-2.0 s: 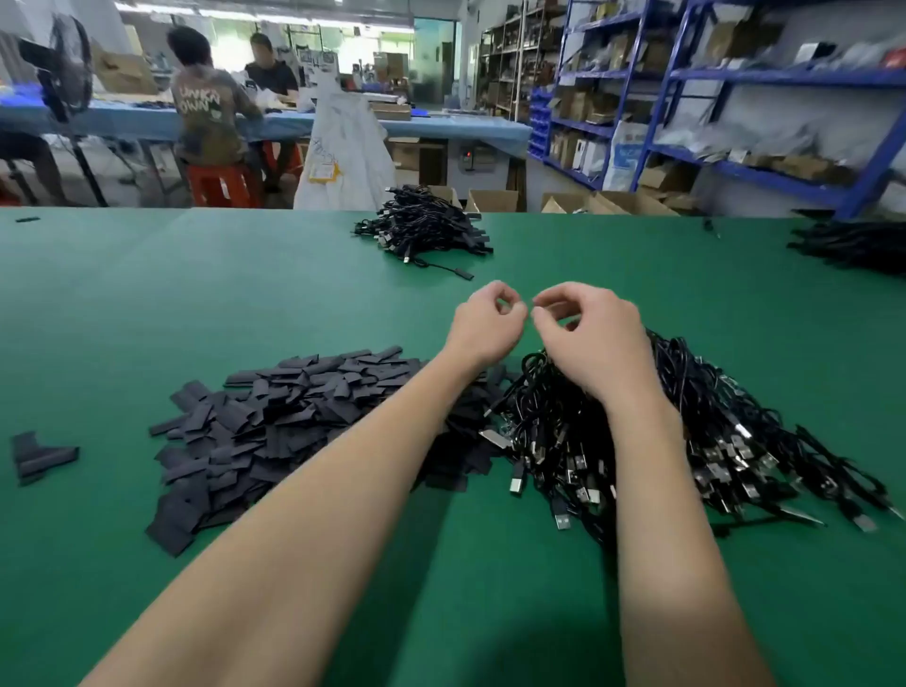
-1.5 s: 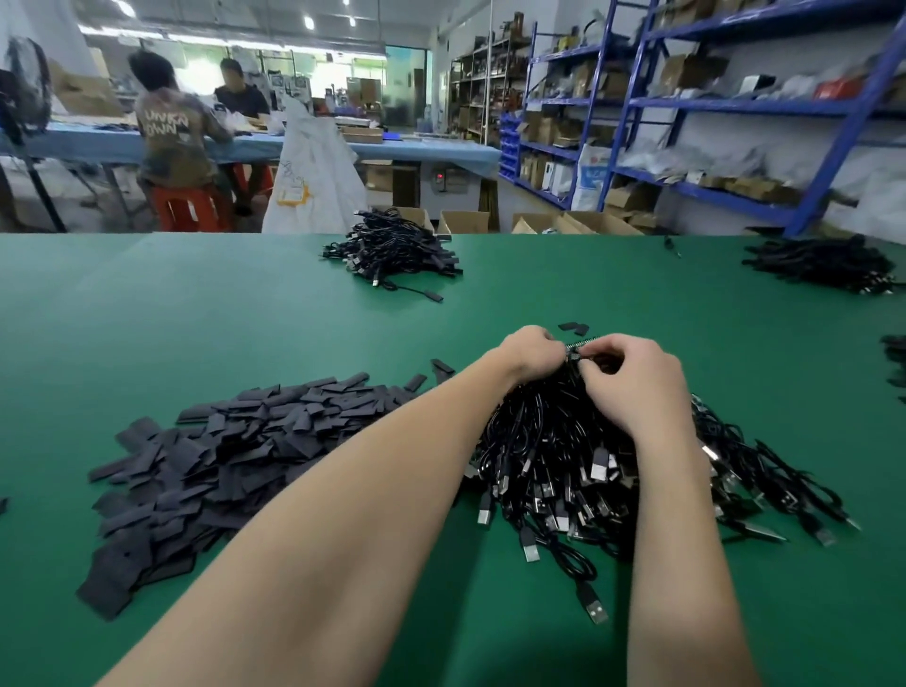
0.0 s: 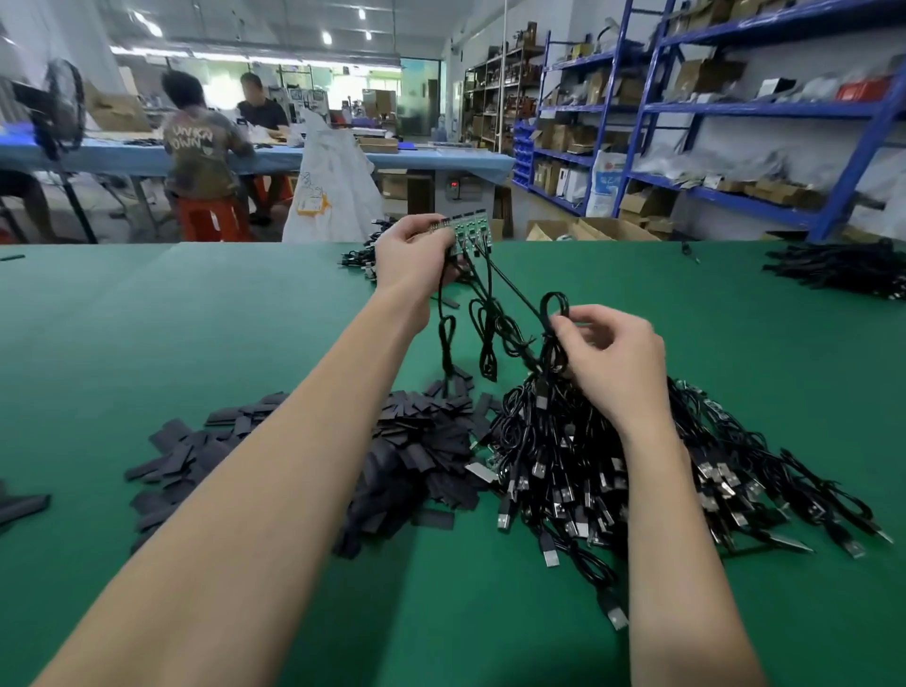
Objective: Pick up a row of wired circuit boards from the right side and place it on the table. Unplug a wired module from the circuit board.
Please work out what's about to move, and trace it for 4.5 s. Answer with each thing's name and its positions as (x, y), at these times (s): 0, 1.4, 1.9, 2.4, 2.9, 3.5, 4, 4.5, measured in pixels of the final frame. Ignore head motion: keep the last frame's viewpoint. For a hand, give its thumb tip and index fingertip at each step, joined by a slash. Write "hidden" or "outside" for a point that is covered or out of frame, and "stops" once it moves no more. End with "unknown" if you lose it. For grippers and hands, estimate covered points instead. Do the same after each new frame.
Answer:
row of green circuit boards with black cables: (478, 290) (347, 416) (319, 393) (222, 403) (301, 447) (232, 479) stops
small circuit module with black USB cable: hidden hidden hidden (404, 402) (412, 412) (377, 407) (315, 426) (372, 435)
left hand: (449, 241)/(448, 225) (385, 350)/(388, 350) (371, 319)/(373, 320) (314, 299)/(324, 308) (305, 373)/(296, 367) (386, 346)/(384, 349) (374, 350)/(368, 341) (386, 420)/(389, 408)
right hand: (556, 315)/(554, 316) (384, 350)/(382, 347) (372, 321)/(368, 323) (389, 330)/(394, 341) (393, 331)/(398, 343) (391, 330)/(389, 331) (396, 440)/(406, 427) (406, 452)/(406, 432)

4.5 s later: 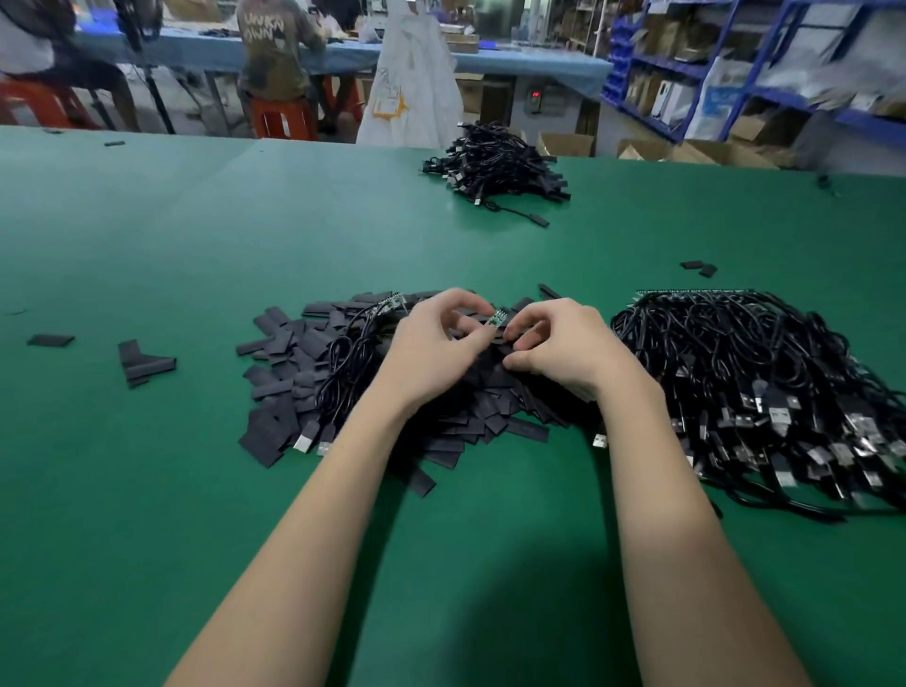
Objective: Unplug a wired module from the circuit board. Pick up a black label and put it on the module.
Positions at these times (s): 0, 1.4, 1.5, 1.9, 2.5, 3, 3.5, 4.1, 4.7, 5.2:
small circuit module with black USB cable: (474, 340) (477, 352) (473, 357) (457, 369) (458, 366) (455, 368) (455, 368) (436, 398) (439, 410) (441, 408)
left hand: (490, 327)/(494, 315) (485, 341)/(489, 332) (478, 344)/(486, 333) (487, 359)/(492, 336) (489, 362)/(489, 342) (487, 361)/(487, 343) (489, 359)/(493, 342) (489, 355)/(491, 340) (486, 355)/(485, 343) (488, 355)/(484, 342)
right hand: (502, 363)/(505, 343) (507, 338)/(513, 325) (505, 339)/(511, 325) (522, 334)/(520, 318) (524, 333)/(520, 319) (523, 336)/(519, 321) (523, 335)/(518, 321) (513, 337)/(507, 326) (507, 334)/(507, 330) (504, 333)/(502, 327)

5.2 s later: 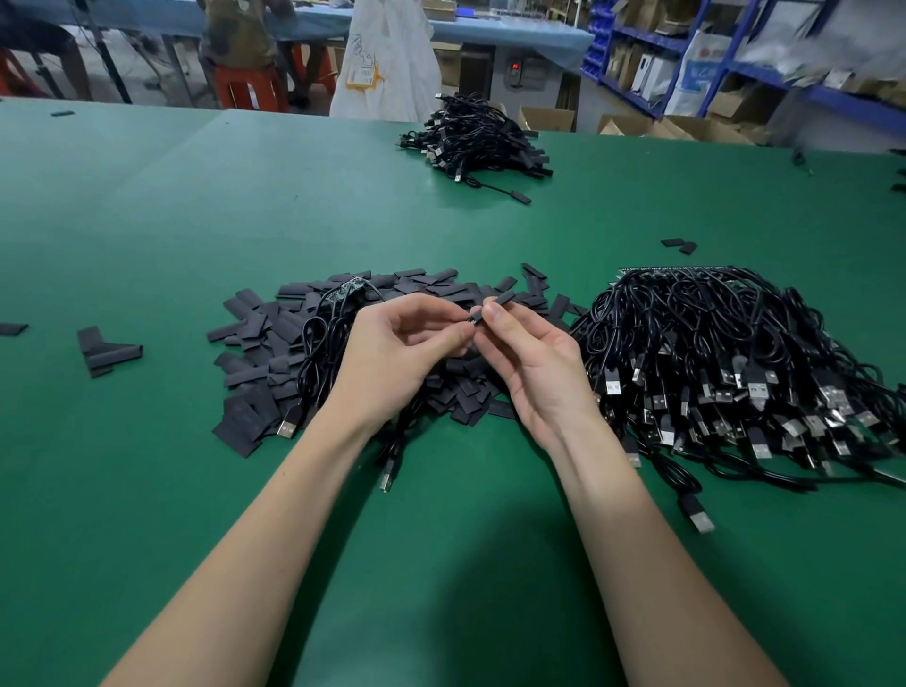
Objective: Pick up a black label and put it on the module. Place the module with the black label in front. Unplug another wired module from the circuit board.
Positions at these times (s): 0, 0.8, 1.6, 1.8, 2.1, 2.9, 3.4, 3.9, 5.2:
row of green circuit boards with black cables: (321, 343) (321, 343) (321, 343) (321, 343) (321, 343) (321, 343) (377, 343) (397, 319) (371, 317)
small circuit module with black USB cable: (420, 390) (428, 382) (427, 329) (404, 265) (442, 203) (401, 237) stops
flat black label sleeve: (493, 303) (493, 299) (499, 259) (508, 190) (490, 211) (458, 241) stops
left hand: (468, 334)/(465, 321) (469, 328)/(469, 319) (449, 300)/(454, 293) (452, 204)/(463, 199) (444, 196)/(461, 197) (465, 269)/(457, 273) (357, 295)/(338, 287) (390, 272)/(371, 252) (395, 255)/(395, 261)
right hand: (484, 312)/(482, 306) (485, 307)/(497, 276) (535, 282)/(531, 264) (533, 291)/(508, 286) (535, 293)/(503, 296) (525, 298)/(497, 307) (516, 304)/(491, 310) (481, 291)/(473, 294) (390, 258)/(393, 262)

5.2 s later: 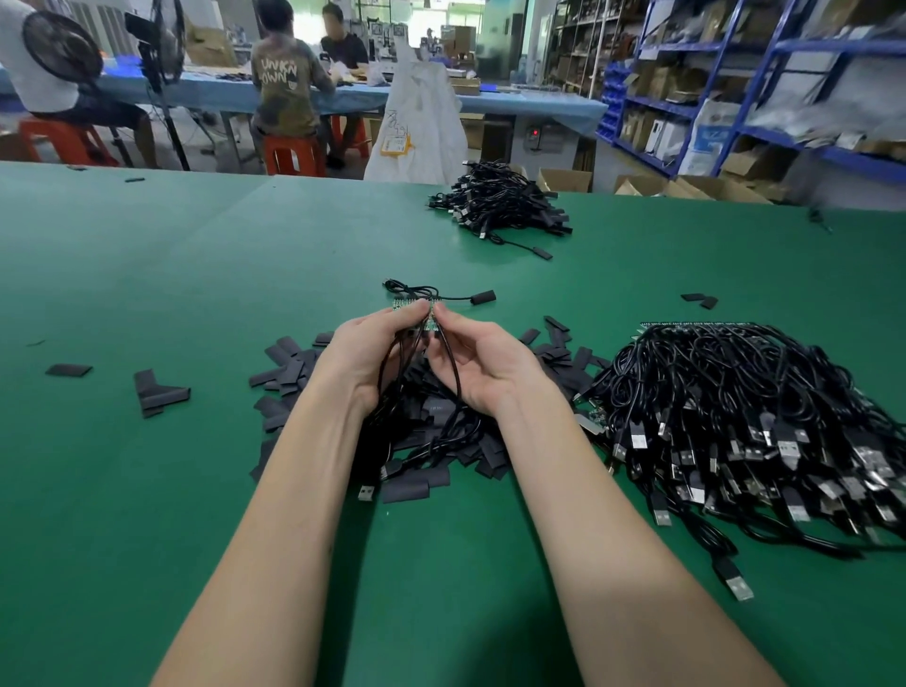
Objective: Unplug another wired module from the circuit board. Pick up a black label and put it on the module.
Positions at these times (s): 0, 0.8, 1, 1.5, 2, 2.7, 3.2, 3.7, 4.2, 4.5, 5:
row of green circuit boards with black cables: (406, 368) (375, 398) stops
small circuit module with black USB cable: (453, 375) (460, 375) (469, 375) (467, 393) (476, 388) (482, 373) (486, 381) (485, 380) (478, 384) stops
flat black label sleeve: hidden hidden hidden hidden (540, 295) (555, 330) (556, 314) (572, 311) (570, 309) (567, 307) (545, 317)
left hand: (428, 310)/(428, 316) (405, 304)/(373, 289) (472, 308)/(476, 310) (498, 348)/(493, 343) (502, 372)/(507, 359) (527, 333)/(523, 322) (528, 330)/(529, 328) (526, 335)/(525, 331) stops
right hand: (424, 313)/(426, 317) (460, 286)/(461, 286) (472, 294)/(475, 300) (533, 335)/(537, 319) (546, 301)/(536, 297) (544, 337)/(550, 338) (548, 321)/(561, 322) (563, 313)/(560, 305) (559, 310)/(560, 304) (554, 310)/(555, 303) (531, 321)/(535, 314)

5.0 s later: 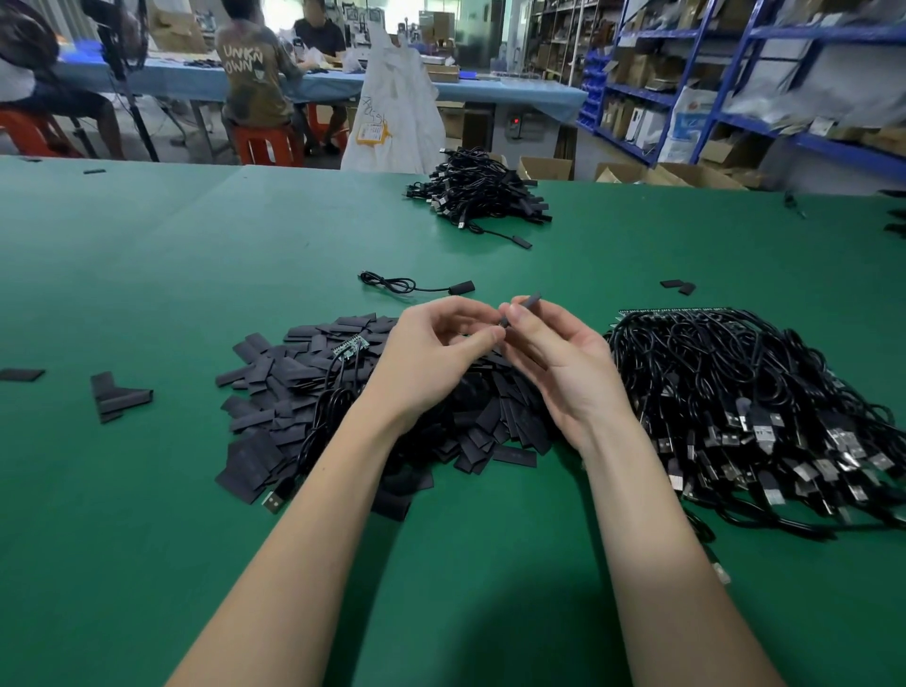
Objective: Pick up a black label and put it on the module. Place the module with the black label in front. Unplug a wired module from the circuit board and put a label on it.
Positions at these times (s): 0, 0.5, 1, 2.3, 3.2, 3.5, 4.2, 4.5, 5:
row of green circuit boards with black cables: (331, 402) (331, 402) (331, 402) (331, 402) (331, 402) (366, 404) (341, 384) (331, 406) (369, 356)
small circuit module with black USB cable: (453, 382) (455, 383) (453, 385) (467, 370) (431, 285) (402, 287) stops
flat black label sleeve: (522, 307) (521, 310) (515, 314) (530, 290) (474, 295) stops
left hand: (502, 332)/(500, 319) (493, 336)/(494, 327) (492, 343)/(489, 330) (484, 337)/(484, 334) (437, 308)/(427, 303) (448, 328)/(434, 331) (372, 285)/(388, 288) (362, 273)/(374, 280) (370, 274)/(370, 287)
right hand: (509, 312)/(512, 304) (507, 312)/(507, 309) (501, 314)/(503, 311) (556, 290)/(555, 286) (559, 305)/(538, 309) (552, 306)/(531, 311) (408, 358)/(415, 374) (333, 381)/(367, 376) (412, 312)/(415, 303)

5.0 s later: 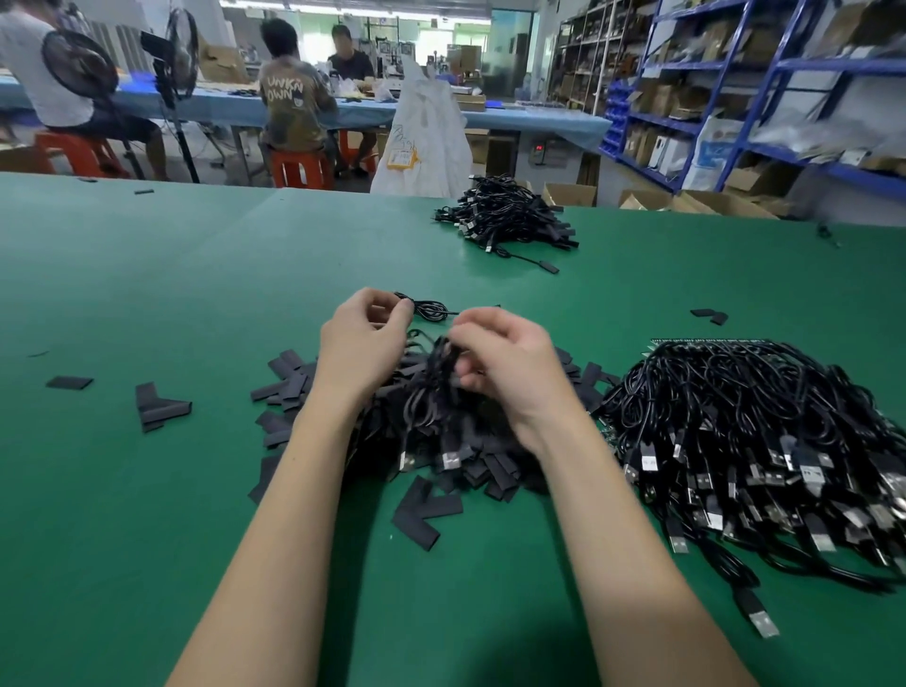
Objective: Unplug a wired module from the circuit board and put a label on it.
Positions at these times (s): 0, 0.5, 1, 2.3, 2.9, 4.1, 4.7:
row of green circuit boards with black cables: (422, 382) (471, 376) (482, 382) (443, 415) (433, 476) stops
small circuit module with black USB cable: hidden hidden hidden (507, 437) (494, 439) (478, 430) (481, 433)
flat black label sleeve: hidden hidden hidden hidden hidden (535, 358) (547, 337)
left hand: (406, 297)/(405, 309) (462, 317)/(461, 322) (481, 310)/(488, 313) (483, 335)/(478, 335) (511, 347)/(512, 345) (505, 352)/(512, 343) (515, 356)/(524, 347)
right hand: (448, 335)/(451, 328) (495, 384)/(508, 383) (489, 373)/(495, 378) (523, 347)/(523, 343) (522, 347)/(518, 346) (524, 359)/(542, 360) (538, 351)/(542, 335)

